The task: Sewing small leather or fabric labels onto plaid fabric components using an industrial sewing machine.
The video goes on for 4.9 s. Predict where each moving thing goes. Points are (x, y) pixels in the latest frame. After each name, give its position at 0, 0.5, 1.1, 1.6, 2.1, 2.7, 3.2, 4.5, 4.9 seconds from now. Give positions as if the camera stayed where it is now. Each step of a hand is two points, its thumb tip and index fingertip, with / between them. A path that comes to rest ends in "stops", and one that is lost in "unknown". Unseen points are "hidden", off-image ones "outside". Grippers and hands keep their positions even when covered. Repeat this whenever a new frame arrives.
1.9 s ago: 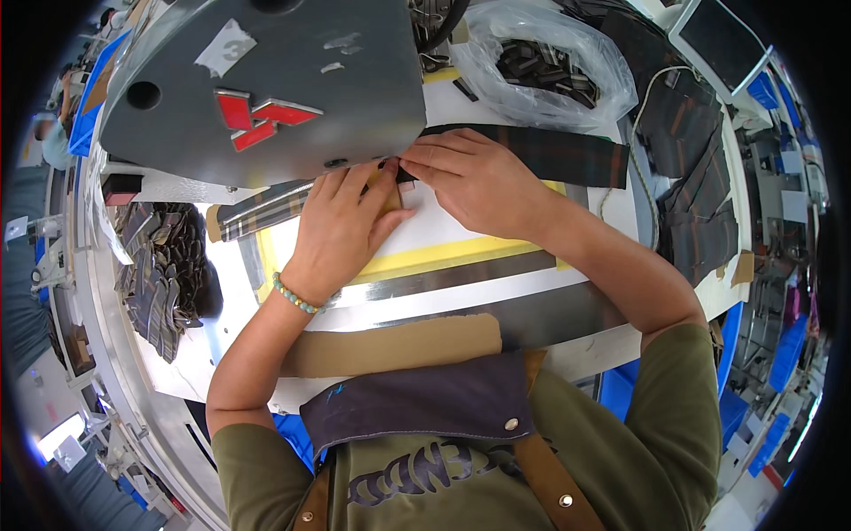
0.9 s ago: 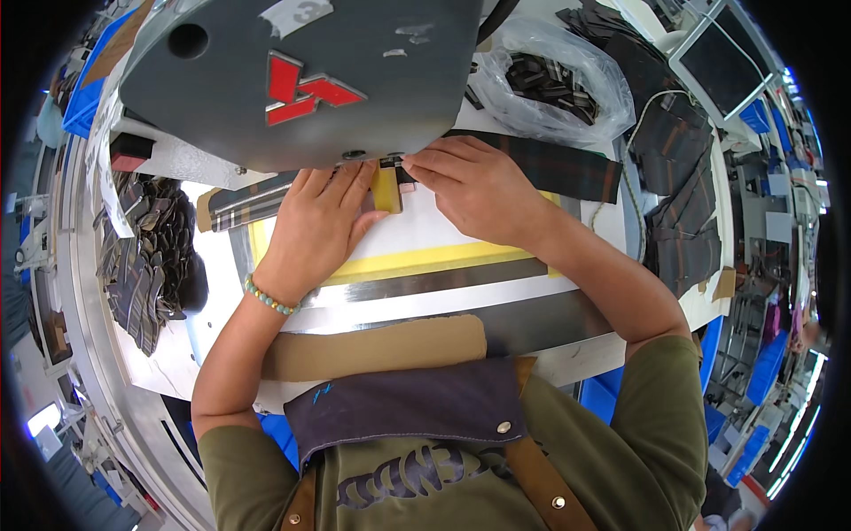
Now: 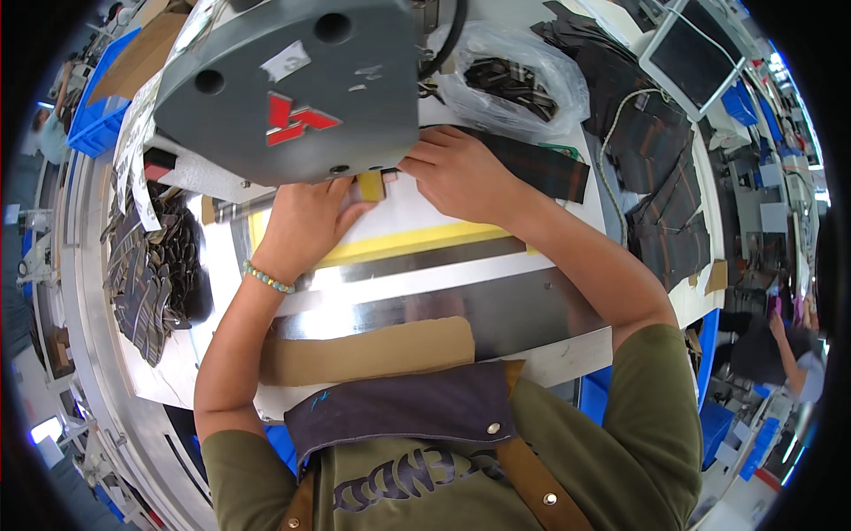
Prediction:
dark plaid fabric strip with tan-backed zipper section: (390, 170) (394, 153) (390, 181) stops
left hand: (371, 208)/(354, 166) (362, 203)/(343, 178) (358, 225)/(355, 172) stops
right hand: (423, 178)/(400, 159) (447, 145)/(432, 130) (421, 195)/(399, 181) (428, 189)/(407, 181) (430, 188)/(409, 180) (433, 182)/(409, 174) (434, 186)/(409, 178) stops

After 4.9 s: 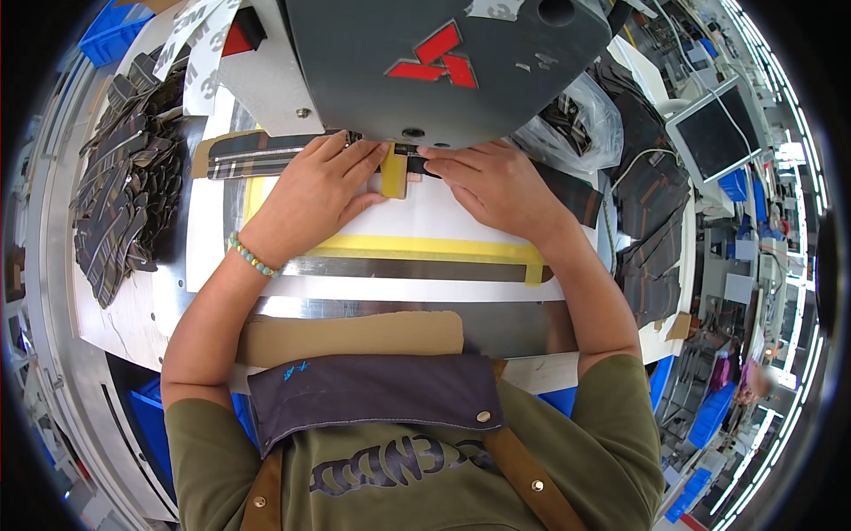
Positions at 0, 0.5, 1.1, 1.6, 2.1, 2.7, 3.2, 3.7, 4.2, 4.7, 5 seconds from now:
dark plaid fabric strip with tan-backed zipper section: (415, 163) (415, 161) (415, 161) (414, 163) (414, 168) (405, 163) (414, 154) (402, 171) (419, 246) (429, 241) (409, 214)
green thread snips: hidden hidden hidden hidden hidden hidden hidden (568, 203) (542, 193) (488, 191) (448, 191)
left hand: (374, 200)/(382, 146) (372, 196)/(381, 147) (374, 197)/(379, 149) (374, 199)/(380, 149) (363, 190)/(379, 150) (320, 182)/(348, 150) (340, 176)/(348, 162) (335, 191)/(345, 177) (337, 261)/(354, 248) (338, 250)/(366, 241) (329, 229)/(342, 221)
right hand: (456, 181)/(438, 169) (455, 179)/(439, 167) (454, 181)/(438, 169) (456, 184)/(439, 171) (453, 187)/(435, 173) (444, 184)/(424, 168) (447, 179)/(435, 166) (421, 190)/(420, 180) (548, 213)/(544, 197) (435, 215)/(413, 204) (432, 204)/(429, 186)

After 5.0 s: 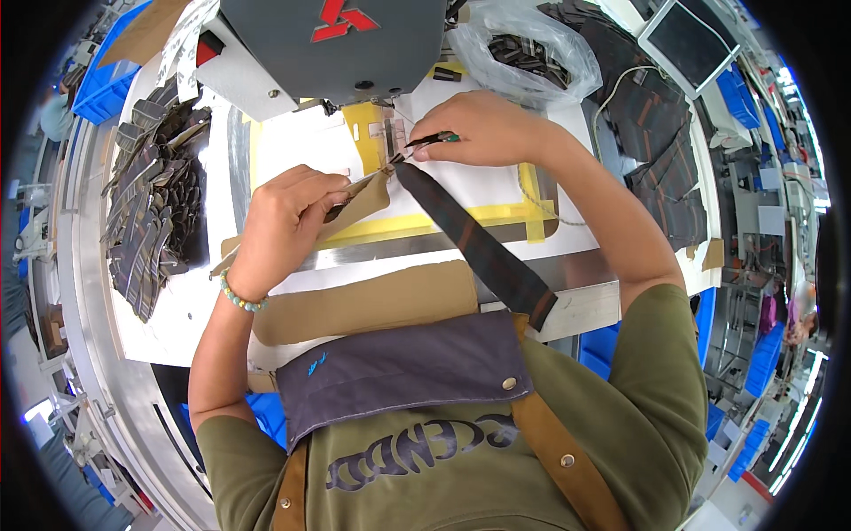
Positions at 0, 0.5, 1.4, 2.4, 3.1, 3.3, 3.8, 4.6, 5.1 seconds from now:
dark plaid fabric strip with tan-backed zipper section: (399, 167) (387, 158) (124, 354) (213, 200) (230, 183) (231, 176) (231, 172) (216, 174) (219, 169)
green thread snips: (431, 139) (483, 140) (523, 128) stops
left hand: (329, 195)/(340, 186) (322, 193)/(328, 185) (57, 390)/(82, 338) (140, 193)/(181, 179) (329, 150)/(327, 143) (334, 146)/(328, 134) (329, 144)/(326, 133) (322, 162)/(320, 140) (314, 135)/(316, 127)
right hand: (421, 157)/(419, 144) (466, 147)/(472, 136) (234, 183)/(215, 187) (340, 212)/(338, 202) (421, 166)/(409, 111) (434, 152)/(422, 100) (439, 138)/(430, 103) (419, 181)/(396, 151) (417, 182)/(394, 151)

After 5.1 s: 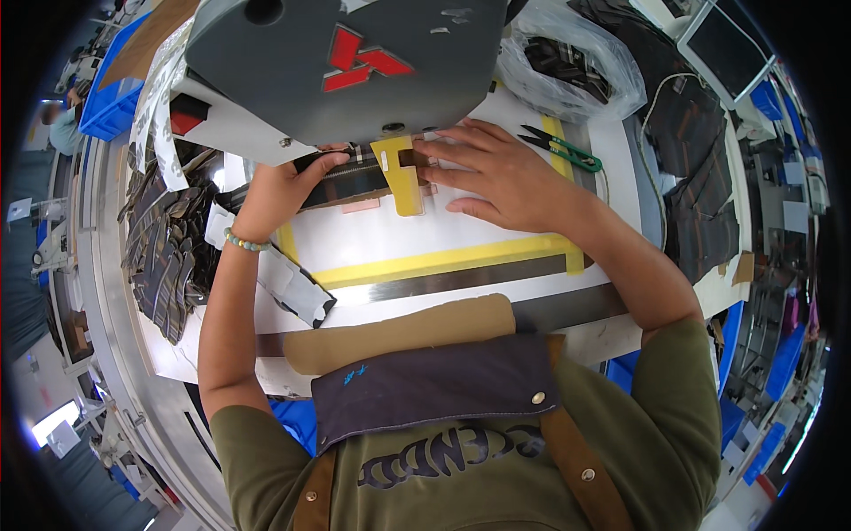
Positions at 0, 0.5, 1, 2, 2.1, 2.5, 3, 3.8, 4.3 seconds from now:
dark plaid fabric strip with tan-backed zipper section: (237, 202) (249, 193) (256, 196) stops
left hand: (337, 159)/(338, 148) (356, 155)/(347, 148) (359, 225)/(354, 177) (365, 224)/(363, 180) (363, 223)/(362, 179) (362, 222)/(357, 170) (363, 229)/(358, 177) (364, 227)/(360, 175) (356, 230)/(356, 175)
right hand: (450, 208)/(425, 175) (452, 204)/(424, 179) (451, 204)/(425, 178) (456, 203)/(435, 175) (456, 203)/(435, 176) (458, 202)/(430, 166) (455, 204)/(436, 171) (459, 205)/(434, 173) (468, 194)/(450, 162)

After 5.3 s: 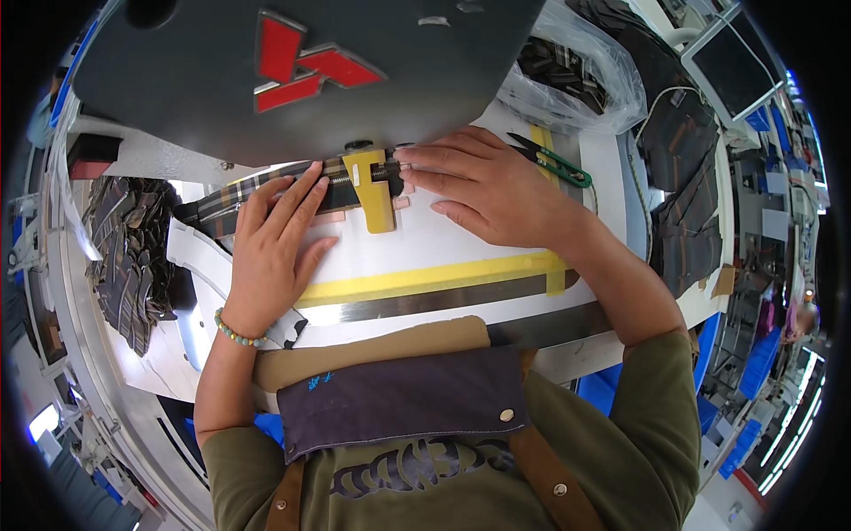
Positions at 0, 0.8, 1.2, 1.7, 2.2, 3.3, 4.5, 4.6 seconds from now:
dark plaid fabric strip with tan-backed zipper section: (210, 211) (210, 216) (200, 225) (194, 237) (185, 255) (174, 259) stops
left hand: (322, 242)/(321, 180) (321, 242)/(323, 182) (328, 239)/(325, 181) (326, 235)/(323, 179) (325, 231)/(322, 181) (354, 228)/(355, 195) (374, 234)/(375, 176) (376, 234)/(374, 175)
right hand: (439, 206)/(414, 180) (433, 206)/(408, 185) (430, 219)/(407, 198) (481, 125)/(474, 113) (478, 104)/(471, 94) (403, 193)/(395, 179) (420, 211)/(399, 180) (420, 213)/(399, 180)

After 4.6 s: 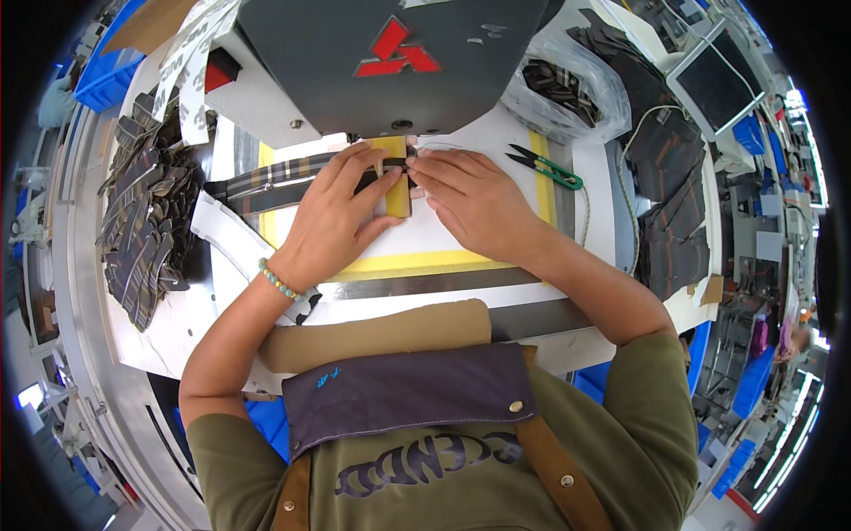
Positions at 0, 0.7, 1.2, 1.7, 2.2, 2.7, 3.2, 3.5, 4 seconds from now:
dark plaid fabric strip with tan-backed zipper section: (237, 194) (237, 194) (237, 194) (237, 194) (215, 207) (137, 272) (279, 261) (362, 278) (410, 249)
small dark label tab: (396, 163) (412, 143) (413, 138) (414, 146) (404, 160) (404, 160) (404, 160) (404, 160) hidden
left hand: (392, 223)/(396, 168) (385, 196)/(392, 146) (396, 190)/(402, 139) (398, 203)/(403, 151) (273, 265)/(280, 227) (318, 210)/(313, 208) (403, 272)/(427, 229) (383, 272)/(403, 260) (398, 209)/(408, 188)
right hand: (433, 206)/(417, 175) (439, 164)/(439, 121) (440, 162)/(440, 121) (439, 178)/(442, 132) (442, 190)/(443, 139) (463, 232)/(440, 203) (510, 163)/(498, 158) (477, 172)/(489, 167) (435, 146)/(449, 168)

